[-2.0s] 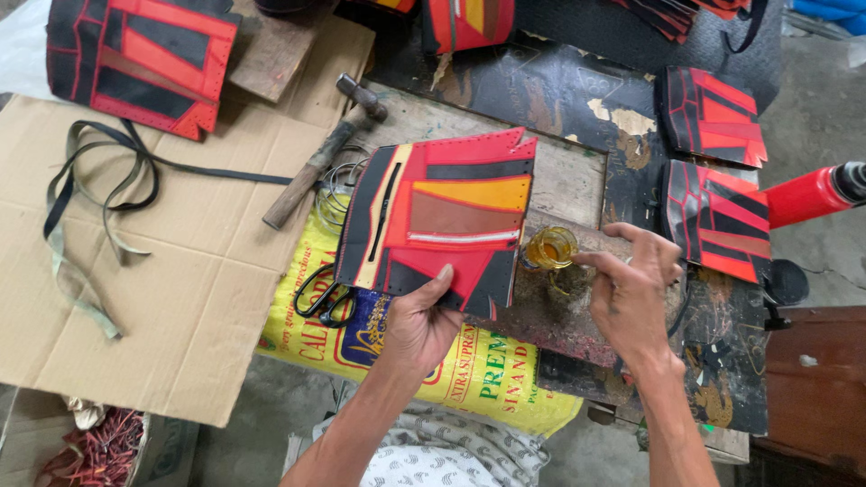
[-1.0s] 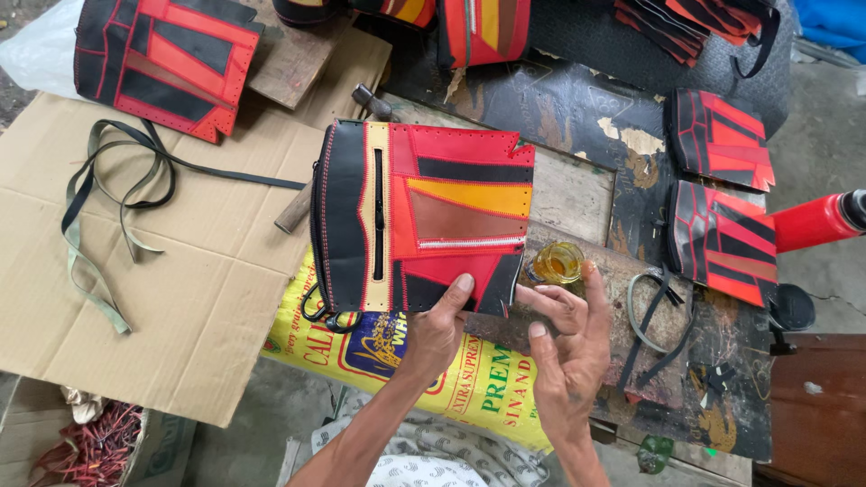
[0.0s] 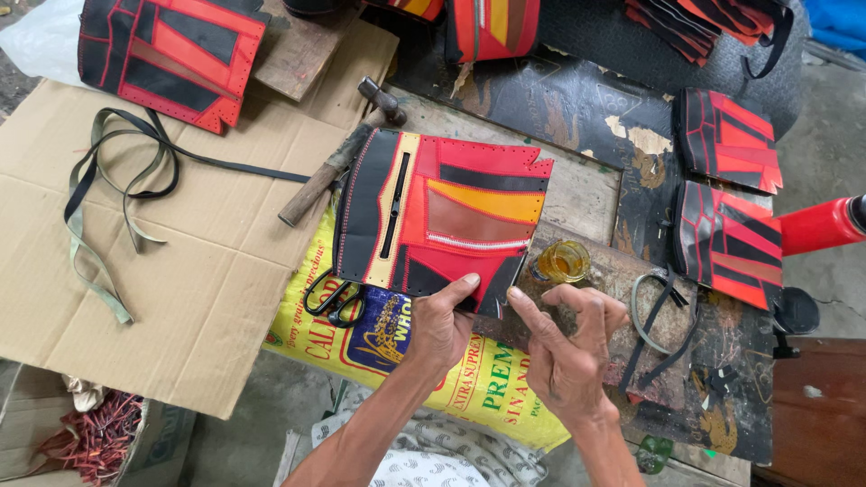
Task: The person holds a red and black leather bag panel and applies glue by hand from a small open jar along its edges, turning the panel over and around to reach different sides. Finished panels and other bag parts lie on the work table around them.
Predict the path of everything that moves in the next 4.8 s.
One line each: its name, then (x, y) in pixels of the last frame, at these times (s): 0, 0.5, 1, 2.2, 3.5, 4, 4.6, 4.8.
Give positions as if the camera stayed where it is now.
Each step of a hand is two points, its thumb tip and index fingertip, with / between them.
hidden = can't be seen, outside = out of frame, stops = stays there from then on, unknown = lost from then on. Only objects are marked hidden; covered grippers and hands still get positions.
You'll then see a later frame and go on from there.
red and black leather bag panel with zipper: (438, 222) (445, 236) (445, 259) (396, 268) (419, 271) (416, 265) stops
left hand: (472, 277)/(468, 252) (472, 289)/(477, 277) (457, 321)/(462, 298) (420, 336)/(417, 301) (438, 346)/(440, 320) (436, 345)/(436, 314) (439, 346)/(439, 322) (438, 347)/(440, 328)
right hand: (537, 328)/(516, 295) (540, 321)/(521, 280) (565, 308)/(550, 270) (589, 300)/(550, 270) (571, 292)/(569, 257) (573, 303)/(555, 275) (584, 301)/(560, 271) (586, 291)/(571, 262)

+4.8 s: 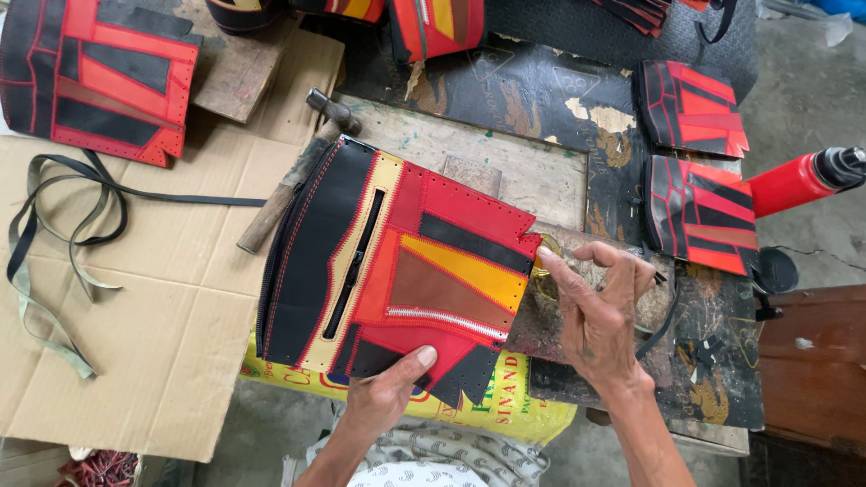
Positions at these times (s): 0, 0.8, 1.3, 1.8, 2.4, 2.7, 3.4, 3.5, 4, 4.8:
red and black leather bag panel with zipper: (394, 273) (394, 266) (395, 251) (407, 246) (411, 248) (411, 242) (409, 233) (410, 232) (413, 228) (426, 239)
left hand: (424, 355)/(423, 336) (425, 350)/(419, 321) (435, 328)/(432, 316) (445, 330)/(443, 316) (447, 329)/(443, 311) (447, 326)/(445, 312) (451, 322)/(448, 311) (452, 320)/(449, 308) (453, 310)/(450, 292) (454, 316)/(443, 268)
right hand: (563, 282)/(544, 255) (547, 313)/(523, 288) (573, 276)/(552, 270) (554, 294)/(537, 269) (549, 301)/(534, 277) (545, 318)/(527, 294) (545, 329)/(523, 306) (541, 329)/(522, 308) (542, 343)/(518, 332) (550, 321)/(538, 276)

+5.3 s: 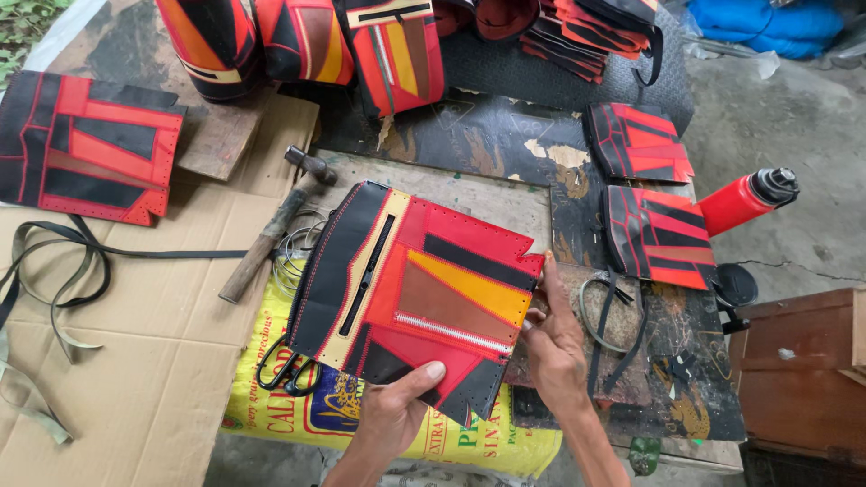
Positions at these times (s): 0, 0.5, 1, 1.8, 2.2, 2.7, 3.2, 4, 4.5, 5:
red and black leather bag panel with zipper: (414, 295) (404, 286) (391, 271) (397, 280) (397, 280) (394, 277) (380, 260) (461, 340) (446, 350) (440, 348)
left hand: (434, 368)/(426, 324) (435, 355)/(427, 312) (428, 338)/(418, 300) (430, 352)/(428, 339) (430, 355)/(427, 340) (428, 353)/(427, 336) (434, 322)/(420, 298) (453, 366)/(468, 246) (442, 333)/(517, 258) (450, 324)/(472, 297)
right hand: (527, 332)/(546, 257) (515, 357)/(526, 285) (540, 344)/(518, 332) (538, 318)/(527, 270) (540, 314)/(520, 268) (546, 322)/(510, 305) (530, 342)/(576, 290) (502, 330)/(546, 244) (504, 333)/(586, 297) (511, 342)/(596, 287)

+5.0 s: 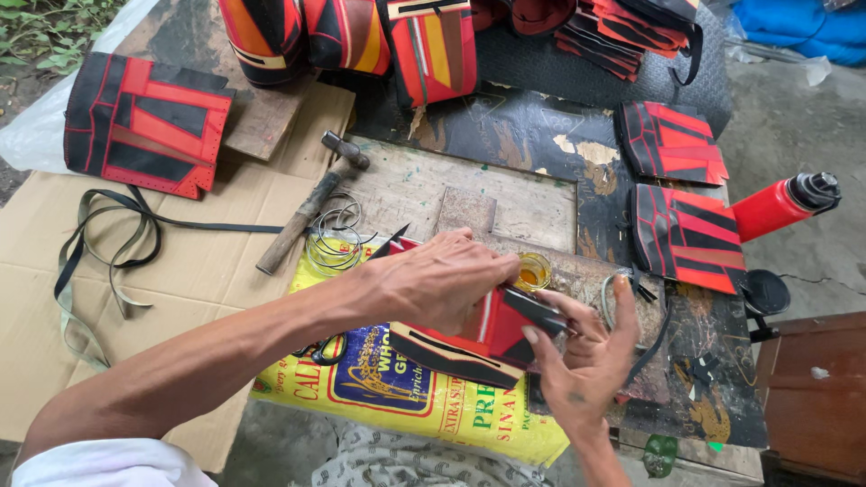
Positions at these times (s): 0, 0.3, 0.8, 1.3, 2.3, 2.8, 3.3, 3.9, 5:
red and black leather bag panel with zipper: (460, 330) (465, 330) (465, 339) (463, 342) (414, 340) (434, 332) (441, 341) stops
left hand: (472, 309)/(494, 283) (466, 309)/(503, 285) (464, 304)/(504, 280) (470, 315)/(505, 292) (437, 302)/(433, 287) (460, 284)/(461, 274) (472, 284)/(463, 275) stops
right hand: (530, 329)/(618, 280) (562, 354)/(653, 298) (568, 371)/(649, 314) (567, 360)/(647, 308) (566, 312)/(525, 279) (575, 302)/(541, 291) (570, 283)/(550, 269) (553, 295)/(533, 268) (539, 311)/(522, 266)

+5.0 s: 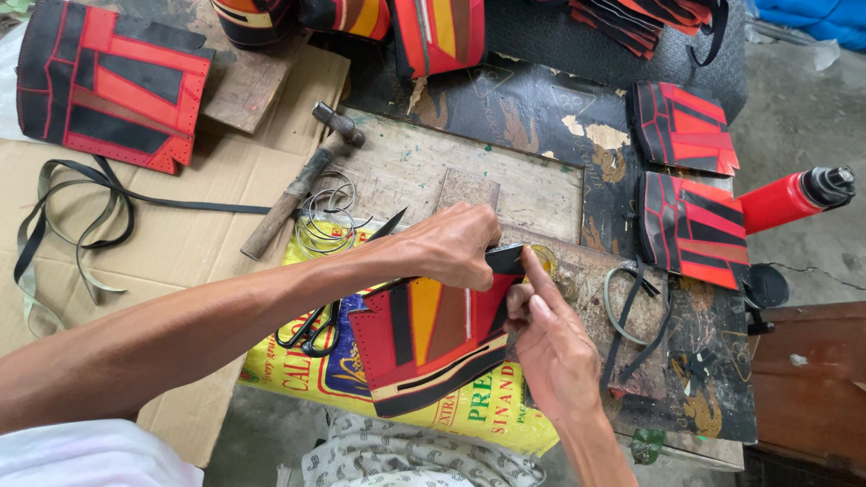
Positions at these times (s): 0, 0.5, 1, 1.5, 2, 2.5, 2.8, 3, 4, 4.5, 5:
red and black leather bag panel with zipper: (436, 331) (433, 330) (431, 329) (433, 328) (432, 327) (432, 327) (430, 326) (428, 321) (429, 358) stops
left hand: (473, 275)/(461, 262) (473, 274)/(465, 262) (471, 274)/(464, 264) (473, 274)/(459, 260) (473, 275)/(468, 265) (473, 275)/(462, 263) (470, 268)/(462, 256) (462, 267)/(456, 256) (472, 304)/(487, 300) stops
right hand: (539, 304)/(523, 255) (547, 306)/(538, 256) (548, 306)/(513, 271) (557, 295)/(526, 265) (565, 297)/(548, 252) (526, 328)/(523, 251) (523, 341)/(507, 265) (560, 326)/(530, 272) (558, 319)/(539, 279) (560, 321)/(531, 289) (567, 325)/(527, 292)

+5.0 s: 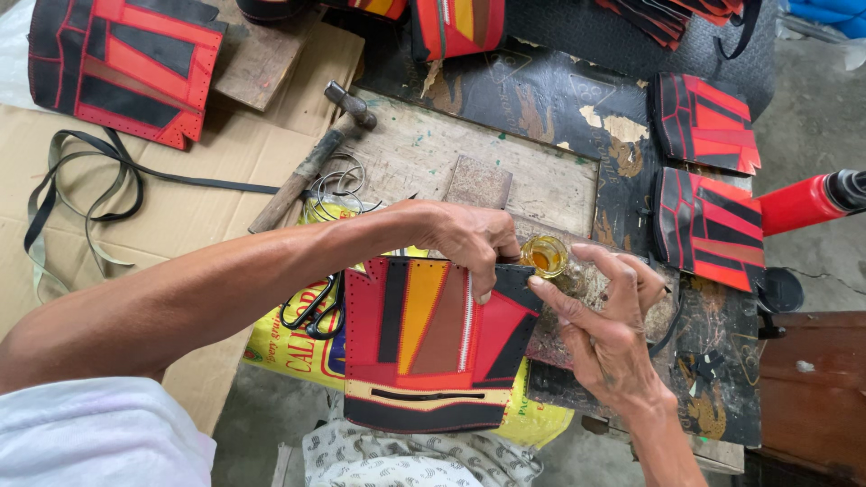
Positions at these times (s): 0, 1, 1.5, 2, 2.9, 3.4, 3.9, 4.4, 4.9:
right hand: (574, 320)/(534, 284) (569, 333)/(537, 301) (598, 288)/(572, 271) (578, 276)/(554, 271) (566, 312)/(536, 296) (551, 326)/(523, 306) (573, 315)/(549, 294) (556, 315)/(528, 299) (567, 309)/(533, 289)

